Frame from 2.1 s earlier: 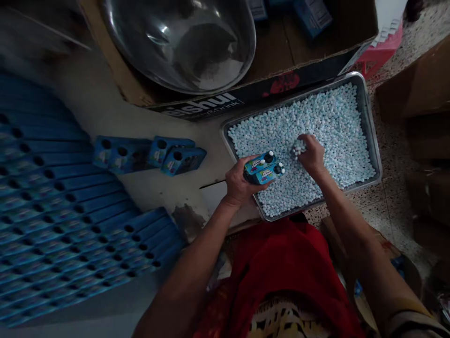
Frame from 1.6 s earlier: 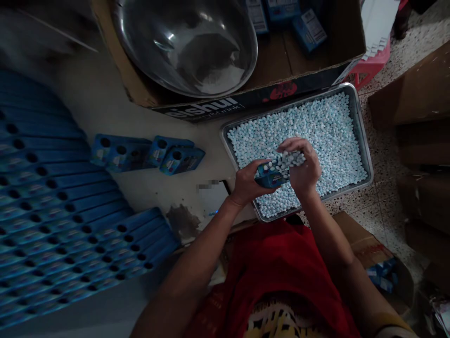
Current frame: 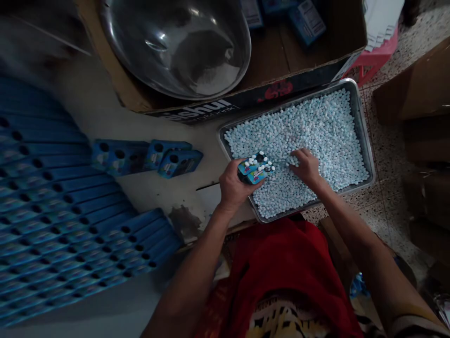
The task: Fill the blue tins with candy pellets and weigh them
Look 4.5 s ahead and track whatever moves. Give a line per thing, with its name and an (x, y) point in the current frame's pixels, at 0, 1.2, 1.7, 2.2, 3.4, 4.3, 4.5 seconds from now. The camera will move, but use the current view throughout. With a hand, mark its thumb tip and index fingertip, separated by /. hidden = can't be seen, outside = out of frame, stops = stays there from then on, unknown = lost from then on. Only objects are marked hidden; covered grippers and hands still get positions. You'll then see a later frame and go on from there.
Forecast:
pair of blue tins: (255, 170) (279, 177) (269, 178) (273, 179) (264, 177) (240, 190) (229, 201)
left hand: (263, 178)/(247, 162) (282, 182)/(269, 161) (280, 186)/(263, 161) (281, 185)/(271, 164) (275, 184)/(265, 163) (254, 194)/(240, 175) (244, 203)/(230, 184)
right hand: (286, 164)/(290, 159) (335, 141)/(314, 141) (344, 141)/(317, 143) (299, 162)/(284, 172) (298, 171)/(300, 157) (305, 178)/(304, 171) (299, 180)/(297, 174)

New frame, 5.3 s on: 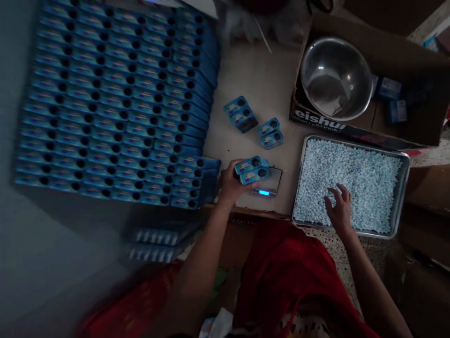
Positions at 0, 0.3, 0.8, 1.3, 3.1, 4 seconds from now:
pair of blue tins: (252, 170) (240, 142) (243, 144) stops
pair of blue tins: (390, 88) (390, 88) (390, 88) (390, 88) (385, 162) (326, 173)
left hand: (260, 180)/(243, 162) (255, 148)/(233, 137) (254, 186)/(248, 179) (349, 137)/(353, 131) unknown
right hand: (325, 196)/(326, 189) (320, 187)/(329, 174) (316, 191)/(328, 176) (307, 203)/(317, 187) (390, 165)/(388, 160) (343, 165)/(344, 163)

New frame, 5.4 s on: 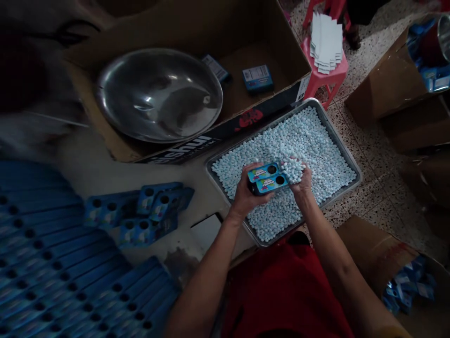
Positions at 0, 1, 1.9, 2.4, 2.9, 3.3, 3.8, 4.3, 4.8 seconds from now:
pair of blue tins: (267, 178) (262, 185) (249, 186) (279, 171) (267, 184) (268, 186) (248, 183) (248, 191) (256, 192)
left hand: (273, 194)/(260, 169) (267, 198)/(260, 177) (257, 200)/(249, 176) (280, 185)/(277, 159) (271, 196)/(261, 175) (273, 197)/(261, 177) (258, 194)/(243, 174) (253, 202)/(243, 183) (257, 203)/(251, 182)
right hand: (298, 156)/(295, 159) (297, 148)/(276, 160) (284, 149)/(282, 145) (282, 145)/(278, 146) (301, 151)/(294, 159) (288, 149)/(269, 159) (277, 212)/(271, 198) (268, 157)/(271, 154) (268, 170)/(253, 177)

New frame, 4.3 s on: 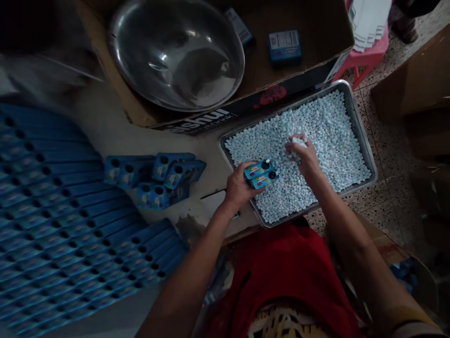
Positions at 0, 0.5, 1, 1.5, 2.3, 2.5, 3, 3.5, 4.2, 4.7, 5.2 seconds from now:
pair of blue tins: (261, 174) (269, 177) (260, 171) (261, 178) (267, 166) (259, 164) (255, 175) (268, 176) (262, 174) (201, 180) (204, 176)
blue tin: (240, 29) (240, 29) (240, 29) (240, 29) (240, 29) (240, 29) (240, 29) (240, 29) (240, 29) (240, 29) (238, 20)
left hand: (264, 185)/(257, 166) (268, 187)/(266, 165) (270, 184)/(257, 161) (268, 189)/(258, 168) (279, 178)/(264, 157) (274, 177)/(256, 156) (256, 182)/(250, 166) (276, 186)/(262, 167) (272, 185)/(261, 165) (218, 181)/(197, 175) (184, 208)/(166, 196)
right hand: (287, 143)/(290, 141) (293, 159)/(274, 164) (281, 160)/(285, 141) (295, 153)/(293, 160) (307, 164)/(300, 159) (282, 197)/(279, 182) (296, 152)/(298, 158) (297, 155)/(290, 169) (305, 163)/(302, 161) (294, 50)/(288, 31) (249, 52)/(233, 17)

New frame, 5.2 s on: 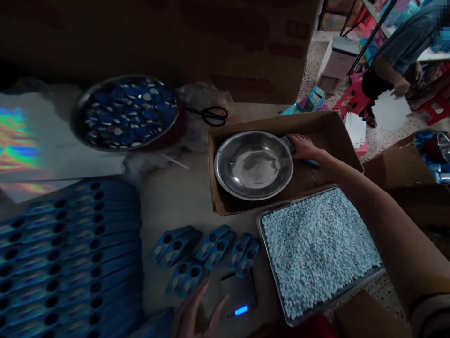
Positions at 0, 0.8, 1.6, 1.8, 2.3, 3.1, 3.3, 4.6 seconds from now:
blue tin: (288, 145) (281, 158) (298, 226) (298, 227) (319, 242) (286, 254) (293, 252) (333, 239)
blue tin: (311, 161) (312, 156) (319, 220) (321, 237) (322, 249) (286, 256) (291, 254) (324, 245)
left hand: (221, 296)/(212, 281) (288, 166)/(281, 155) (301, 224)/(288, 218) (306, 229)/(292, 220) (324, 245)/(312, 232) (298, 274)/(280, 252) unknown
right hand: (290, 157)/(283, 140) (302, 163)/(298, 147) unknown

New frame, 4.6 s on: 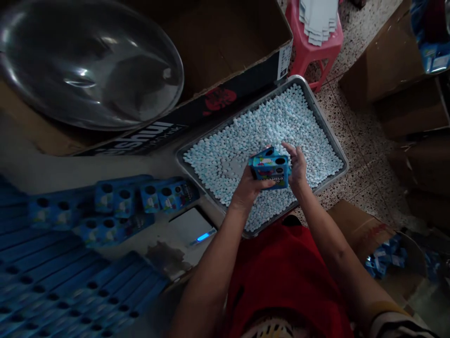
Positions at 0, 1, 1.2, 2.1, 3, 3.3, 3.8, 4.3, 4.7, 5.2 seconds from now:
blue tin: (264, 158) (235, 177) (235, 176) (220, 175) (242, 170) (239, 169) (238, 175) (222, 174) (221, 179) (222, 179)
blue tin: (271, 170) (245, 184) (243, 183) (231, 183) (255, 182) (249, 179) (246, 184) (235, 181) (231, 188) (231, 187)
left hand: (273, 178)/(266, 156) (248, 194)/(231, 173) (249, 189)/(233, 170) (241, 193)/(220, 177) (258, 192)/(245, 164) (253, 188)/(237, 168) (253, 190)/(240, 169) (238, 188)/(220, 170) (231, 196)/(219, 175) (233, 191)/(222, 172)
right hand: (292, 146)/(279, 141) (267, 145)/(251, 160) (241, 161)/(234, 175) (297, 173)/(302, 162) (286, 150)/(269, 147) (282, 153)/(261, 160) (249, 172)/(238, 183) (250, 150)/(258, 135) (246, 153)/(242, 164) (218, 188)/(203, 181)

